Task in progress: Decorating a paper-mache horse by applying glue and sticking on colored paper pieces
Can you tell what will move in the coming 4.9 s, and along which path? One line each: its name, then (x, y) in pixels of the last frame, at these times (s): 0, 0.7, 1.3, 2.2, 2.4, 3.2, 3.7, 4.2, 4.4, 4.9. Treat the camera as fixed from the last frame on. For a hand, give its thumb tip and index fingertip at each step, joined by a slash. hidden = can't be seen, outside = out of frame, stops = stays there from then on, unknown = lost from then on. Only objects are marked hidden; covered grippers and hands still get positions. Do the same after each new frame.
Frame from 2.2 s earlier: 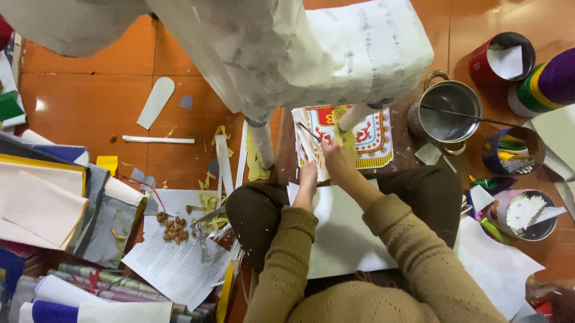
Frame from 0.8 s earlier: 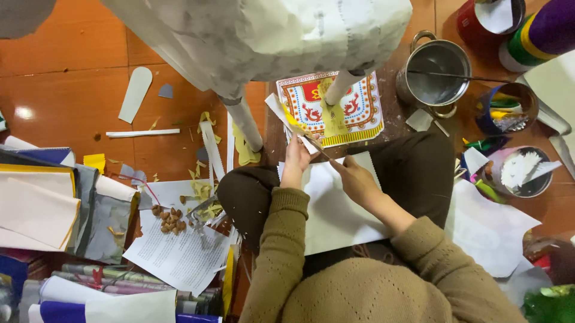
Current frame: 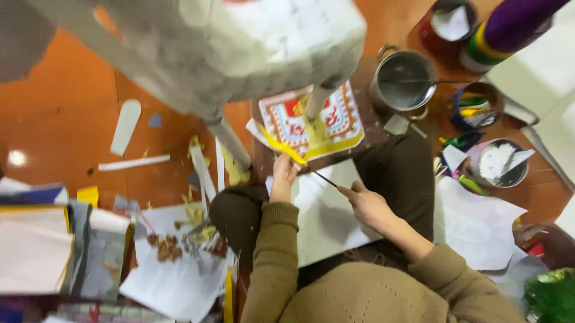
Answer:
yellow paper mane strip: (280, 146) (283, 139) (287, 135) (316, 131) (319, 123) (328, 133) (292, 107) outside outside outside
thin dark glue brush: (323, 178) (398, 87) stops
left hand: (296, 153)/(293, 146) (299, 150)/(296, 147) (305, 145)/(300, 143) (320, 134)/(320, 132) (321, 131)/(321, 132) (306, 176)/(306, 157) (219, 142)/(196, 121) (69, 90)/(31, 71) unknown
right hand: (353, 197)/(340, 188) (364, 113)/(359, 110) (304, 173)/(306, 153) (320, 138)/(312, 125) (323, 139)/(314, 131) (377, 108)/(370, 101) (390, 73)/(381, 48) outside unknown

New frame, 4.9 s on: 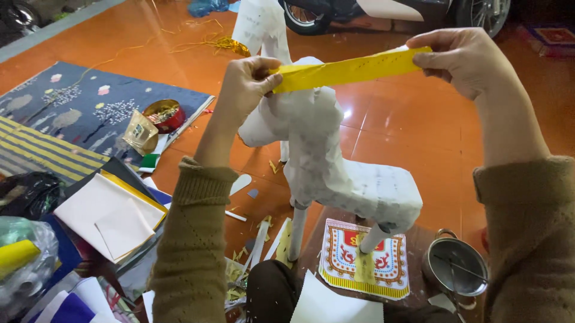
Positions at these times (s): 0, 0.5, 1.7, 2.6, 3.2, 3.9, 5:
yellow paper mane strip: (346, 71) (350, 73) (327, 98) (323, 95) (317, 95) (316, 95) (323, 91)
left hand: (282, 76)/(282, 65) (286, 79)/(286, 76) (286, 83)/(287, 81) (286, 80)/(286, 79) (277, 82)/(278, 78) (279, 83)/(280, 79) (286, 79)/(287, 72)
right hand: (414, 58)/(411, 43) (414, 66)/(411, 52) (371, 133)/(371, 131) (341, 145)/(340, 142) (340, 148)/(341, 143) (341, 147)/(344, 146) (344, 140)/(353, 124)

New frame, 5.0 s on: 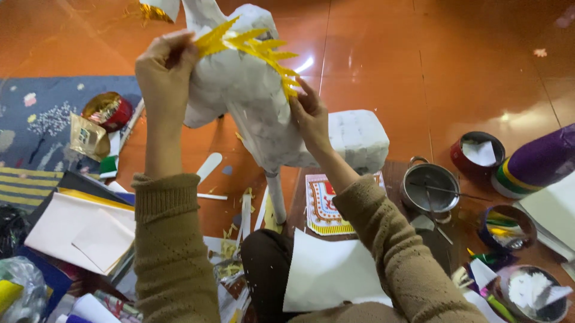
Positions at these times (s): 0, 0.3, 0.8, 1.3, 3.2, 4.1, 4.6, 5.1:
red and white patterned saddle paper: (331, 203) (331, 203) (331, 203) (349, 196) (336, 250) (331, 184) (331, 178) (334, 168)
left hand: (195, 44)/(194, 35) (163, 72)/(158, 74) (291, 221)/(293, 218) (271, 223)/(272, 218) (310, 210)/(311, 212) (275, 163)/(275, 171) (272, 159)/(270, 165) (273, 159)/(268, 164)
right hand: (292, 99)/(298, 78) (326, 134)/(334, 115) (391, 236)/(389, 237) (316, 233)/(317, 225) (308, 231)/(308, 212) (379, 160)/(381, 159) (376, 150)/(377, 153) (375, 147)/(378, 150)

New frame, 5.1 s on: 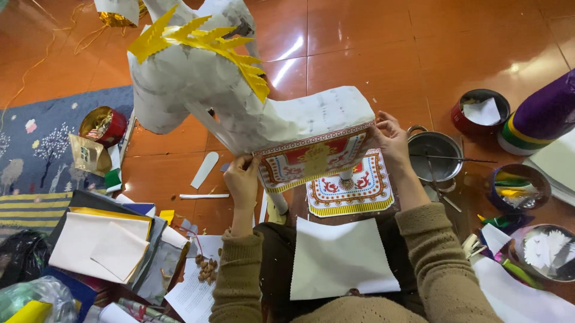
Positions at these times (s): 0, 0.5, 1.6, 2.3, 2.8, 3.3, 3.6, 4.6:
red and white patterned saddle paper: (316, 159) (315, 159) (303, 163) (303, 163) (302, 160) (311, 166) (302, 166) (307, 167)
left hand: (260, 155)/(256, 161) (260, 155)/(250, 161) (337, 114)/(318, 107) (335, 113)/(318, 110) (335, 113)/(316, 109) (251, 153)/(241, 144) (242, 168)/(194, 154) (266, 209)/(259, 188)
right hand: (367, 126)/(371, 128) (366, 124)/(370, 127) (363, 127)/(366, 131) (372, 125)/(376, 125) (359, 141)/(357, 136) (346, 156)/(342, 147) (305, 161)/(299, 152) (342, 183)/(339, 179)

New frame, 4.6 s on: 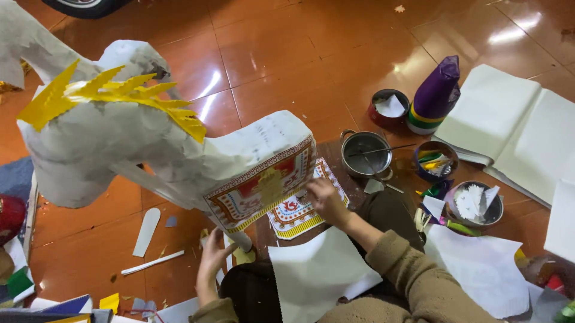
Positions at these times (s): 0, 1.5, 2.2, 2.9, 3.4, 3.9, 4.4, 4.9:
white paper-mache horse: (198, 166) (279, 89) (225, 113) (299, 140) (297, 140) (284, 151) (282, 146) (278, 145)
red and white patterned saddle paper: (267, 187) (320, 136) hidden hidden hidden hidden hidden hidden
left hand: (238, 241)/(223, 223) (283, 203)/(280, 197) (239, 241)/(233, 236) (274, 226)/(258, 214) (274, 223)/(266, 219) (281, 225)/(271, 221) (284, 218)/(278, 205) (287, 219)/(271, 211)
right hand: (306, 191)/(302, 188) (234, 126)/(242, 128) (245, 169)/(248, 164) (329, 178)/(322, 158) (325, 167)/(325, 149) (352, 166)/(358, 156) (375, 172)/(366, 170) (373, 174)/(369, 168)

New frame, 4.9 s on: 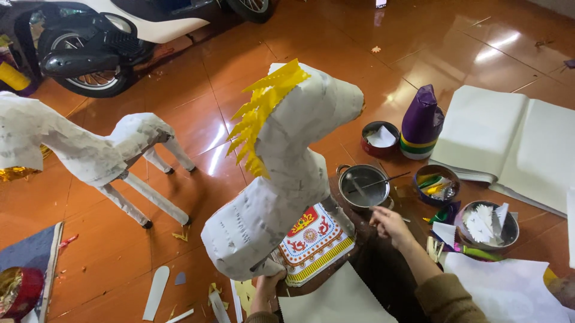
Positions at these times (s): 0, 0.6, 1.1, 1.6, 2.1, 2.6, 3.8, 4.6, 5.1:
white paper-mache horse: (279, 193) (276, 188) (276, 187) (276, 189) (280, 193) (279, 195) (296, 168) (297, 168) (295, 173)
thin dark glue brush: (365, 196) (352, 172) (325, 168) (332, 167) (381, 197) (365, 196) (246, 281) (235, 285) (313, 239)
left hand: (296, 270)/(279, 262) (282, 272)/(275, 268) (281, 273)/(276, 268) (285, 271)/(276, 266) (289, 269)/(277, 264) (263, 296)/(250, 288) (279, 278)/(265, 272) (275, 277)/(266, 276) (279, 275)/(265, 272)
right hand: (376, 212)/(371, 205) (373, 207)/(363, 192) (352, 202)/(341, 190) (355, 202)/(343, 196) (390, 200)/(393, 195) (377, 202)/(382, 204) (276, 285)/(272, 277) (266, 299)/(262, 298) (330, 259)/(324, 249)

